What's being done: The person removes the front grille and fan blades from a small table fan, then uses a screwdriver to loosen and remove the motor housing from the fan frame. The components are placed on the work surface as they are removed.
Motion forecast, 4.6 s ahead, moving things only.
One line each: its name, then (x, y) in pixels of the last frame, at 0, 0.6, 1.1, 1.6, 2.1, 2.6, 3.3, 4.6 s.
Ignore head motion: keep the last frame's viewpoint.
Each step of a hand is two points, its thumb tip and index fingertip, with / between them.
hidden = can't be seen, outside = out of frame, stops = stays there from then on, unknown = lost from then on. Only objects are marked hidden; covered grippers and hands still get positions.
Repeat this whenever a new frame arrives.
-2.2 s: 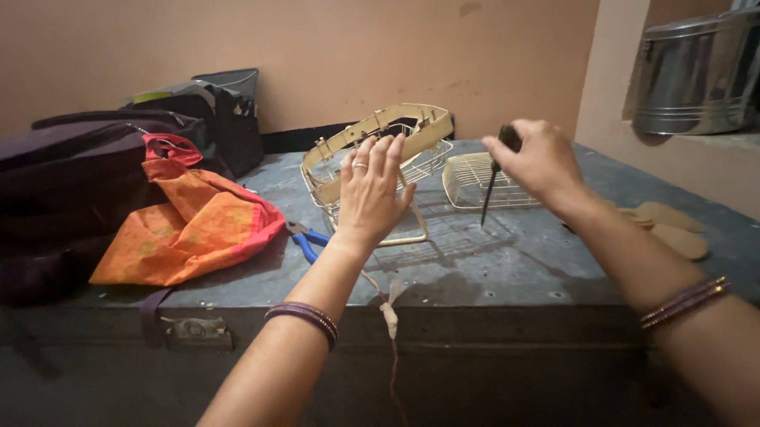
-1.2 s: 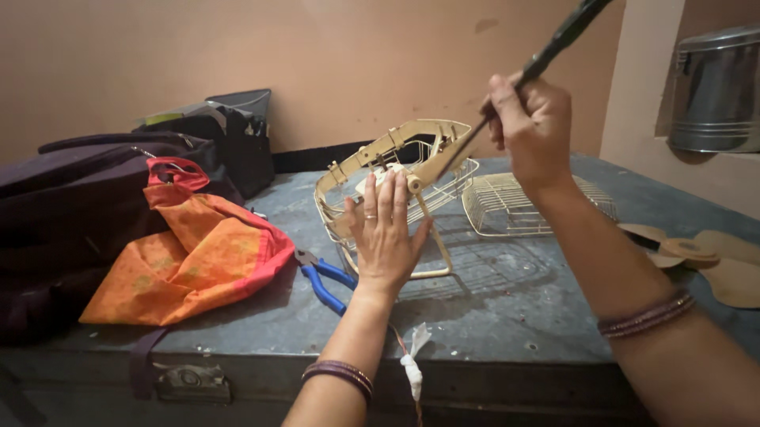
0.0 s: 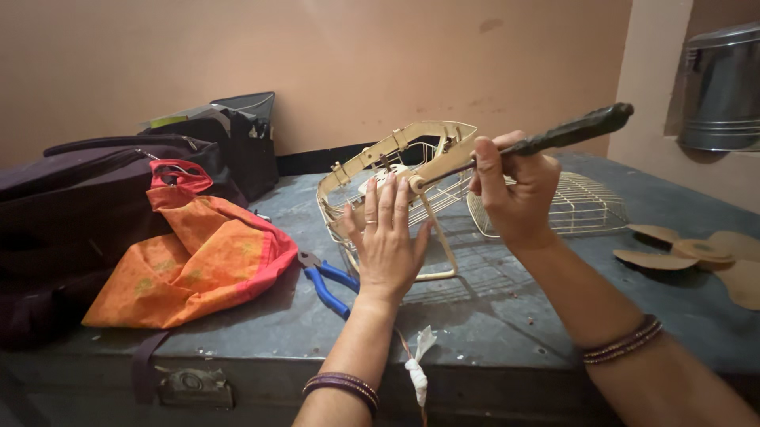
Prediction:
right hand: (479, 144)/(481, 159) (481, 143)/(475, 153) (477, 145)/(473, 150) (468, 150)/(475, 164) (462, 151)/(467, 164) (478, 154)/(478, 167) (462, 158)/(463, 168) (454, 164)/(455, 169)

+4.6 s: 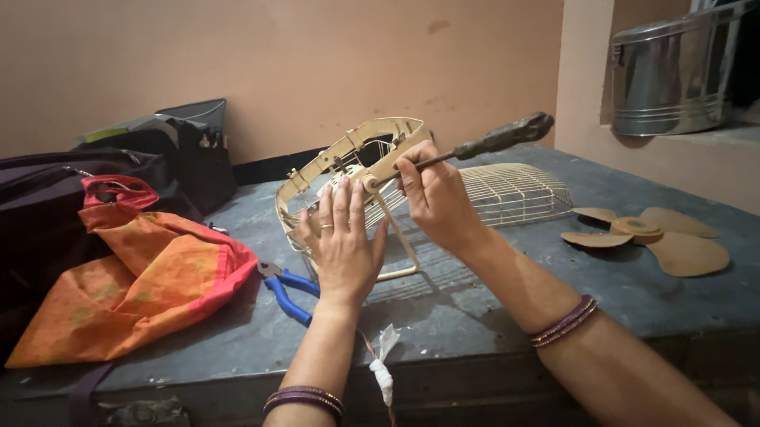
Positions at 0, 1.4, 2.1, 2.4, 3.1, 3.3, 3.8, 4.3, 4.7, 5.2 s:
black-handled screwdriver: (463, 151) (459, 160) (458, 170) (460, 181) (473, 148) (473, 148) (470, 149) (471, 164) (470, 186) (455, 184)
left hand: (385, 222)/(355, 183) (385, 223)/(354, 183) (384, 224)/(354, 185) (385, 224)/(355, 185) (384, 225)/(354, 186) (384, 224)/(354, 185) (384, 225)/(354, 184) (384, 226)/(354, 186) (384, 226)/(354, 186) (388, 225)/(391, 174)
right hand: (401, 163)/(403, 168) (398, 174)/(401, 174) (394, 180)/(394, 180) (390, 178)/(396, 176) (395, 164)/(409, 190) (395, 165)/(406, 188) (397, 175)/(408, 185) (398, 180)/(407, 182) (389, 186)/(402, 191) (389, 189)/(391, 183)

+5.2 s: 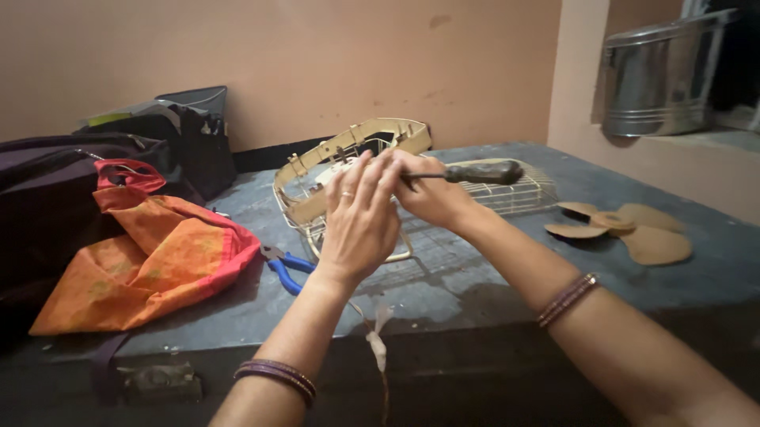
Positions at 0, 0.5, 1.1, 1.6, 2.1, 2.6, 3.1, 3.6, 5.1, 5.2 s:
black-handled screwdriver: (451, 174) (444, 204) (457, 172) (461, 174) (456, 176) (462, 179) (452, 181) (448, 178) (434, 181) (431, 178)
beige table fan frame with stand: (347, 178) (344, 183) (351, 182) (354, 178) (356, 176) (354, 175) (355, 175) (370, 188) (358, 177) (356, 177)
left hand: (390, 209)/(394, 163) (410, 210)/(429, 186) (433, 183)/(431, 176) (426, 187)/(429, 174) (420, 182)/(419, 172) (425, 186)/(417, 182) (422, 187)/(414, 187) (384, 179)/(403, 157) (408, 186)/(410, 176) (408, 183)/(413, 171)
right hand: (390, 178)/(393, 172) (383, 200)/(387, 191) (461, 149)/(470, 154) (450, 173)/(464, 163) (440, 179)/(455, 169) (443, 172)/(465, 162) (437, 180)/(457, 165) (433, 175)/(444, 167) (422, 186)/(431, 168) (422, 185)/(436, 169)

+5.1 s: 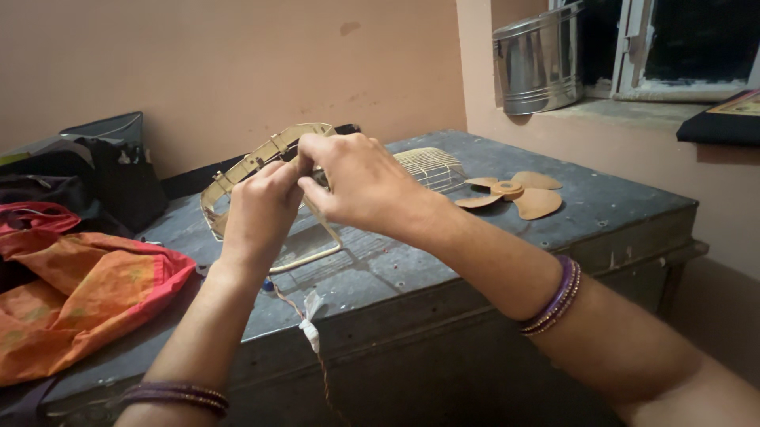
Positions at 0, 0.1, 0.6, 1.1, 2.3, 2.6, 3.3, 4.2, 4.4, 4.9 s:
black-handled screwdriver: (318, 176) (316, 173) (317, 173) (313, 183) (319, 176) (323, 180) (318, 174) (295, 177) (297, 168) (312, 140)
left hand: (303, 183)/(303, 175) (303, 181)/(305, 169) (303, 181)/(300, 176) (305, 183)/(302, 180) (304, 185)/(302, 177) (305, 184)/(300, 179) (300, 189)/(297, 181) (281, 181)/(273, 175) (281, 180)/(279, 171) (259, 190)/(256, 180)
right hand: (298, 181)/(305, 164) (301, 180)/(313, 164) (299, 179)/(303, 165) (305, 193)/(302, 179) (300, 185)/(305, 171) (303, 179)/(315, 170) (291, 174)/(292, 165) (269, 186)/(275, 170) (278, 181)/(278, 162) (295, 141)/(304, 146)

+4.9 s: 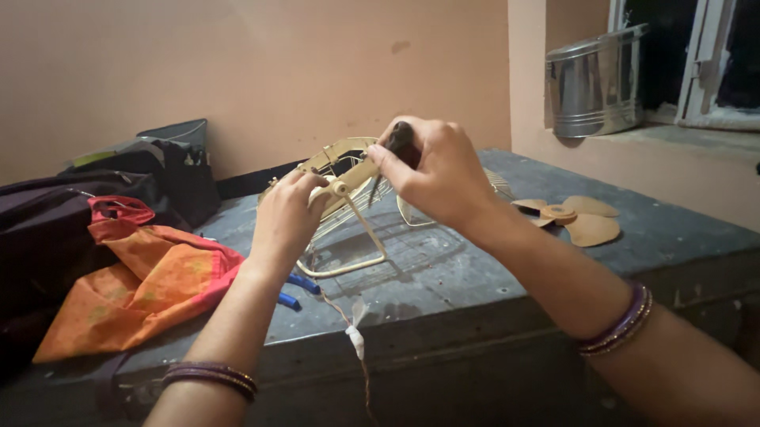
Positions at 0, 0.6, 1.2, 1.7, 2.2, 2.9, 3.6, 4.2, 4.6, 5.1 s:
black-handled screwdriver: (393, 152) (432, 203) (400, 230) (436, 188) (436, 168) (412, 179) (430, 177) (451, 192) (432, 181) (416, 170)
beige table fan frame with stand: (332, 196) (321, 200) (322, 196) (319, 199) (320, 200) (312, 208) (312, 202) (310, 197) (305, 196) (306, 192)
left hand: (328, 196)/(325, 186) (304, 230)/(288, 211) (301, 237)/(288, 234) (299, 238)/(288, 228) (296, 237)/(286, 226) (257, 221)/(252, 209) (349, 227)/(292, 173) (322, 226)/(283, 186) (302, 226)/(273, 186) (289, 226)/(259, 184)
right hand: (377, 152)/(384, 157) (340, 194)/(334, 182) (323, 228)/(315, 198) (383, 182)/(355, 154) (377, 183)/(359, 154) (342, 205)/(339, 171) (364, 175)/(349, 151) (370, 196)/(353, 144) (349, 187)/(341, 151) (336, 191)/(320, 155)

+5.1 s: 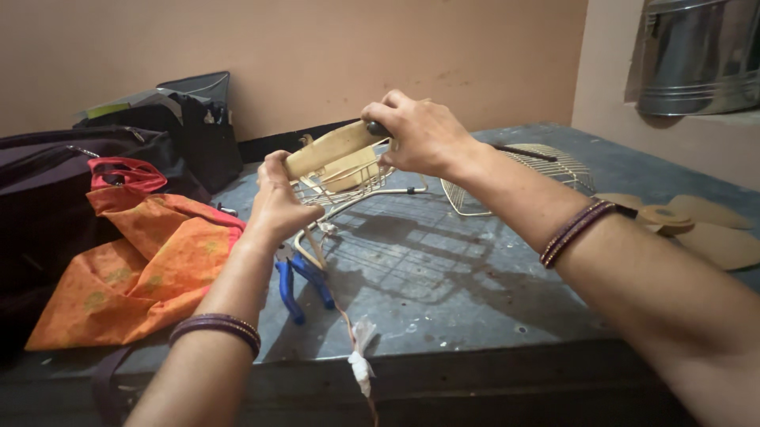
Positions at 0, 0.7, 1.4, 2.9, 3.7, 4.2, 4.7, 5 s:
black-handled screwdriver: (496, 147) (485, 154) (423, 129) (395, 110) (416, 165) (416, 173) (416, 183) (448, 194)
beige table fan frame with stand: (342, 166) (339, 163) (359, 160) (332, 156) (314, 165) (317, 168) (317, 176) (311, 176)
left hand: (318, 207)/(283, 152) (316, 212)/(267, 136) (346, 176)/(345, 106) (311, 214)/(286, 115) (357, 164)/(361, 108) (334, 189)/(335, 124) (331, 213)/(315, 124) (359, 206)/(358, 125)
right hand: (382, 167)/(365, 118) (364, 168)/(354, 116) (422, 160)/(417, 106) (395, 134)/(394, 100) (406, 180)/(408, 186) (407, 190)/(410, 194) (405, 202)/(406, 208) (404, 183)/(408, 189)

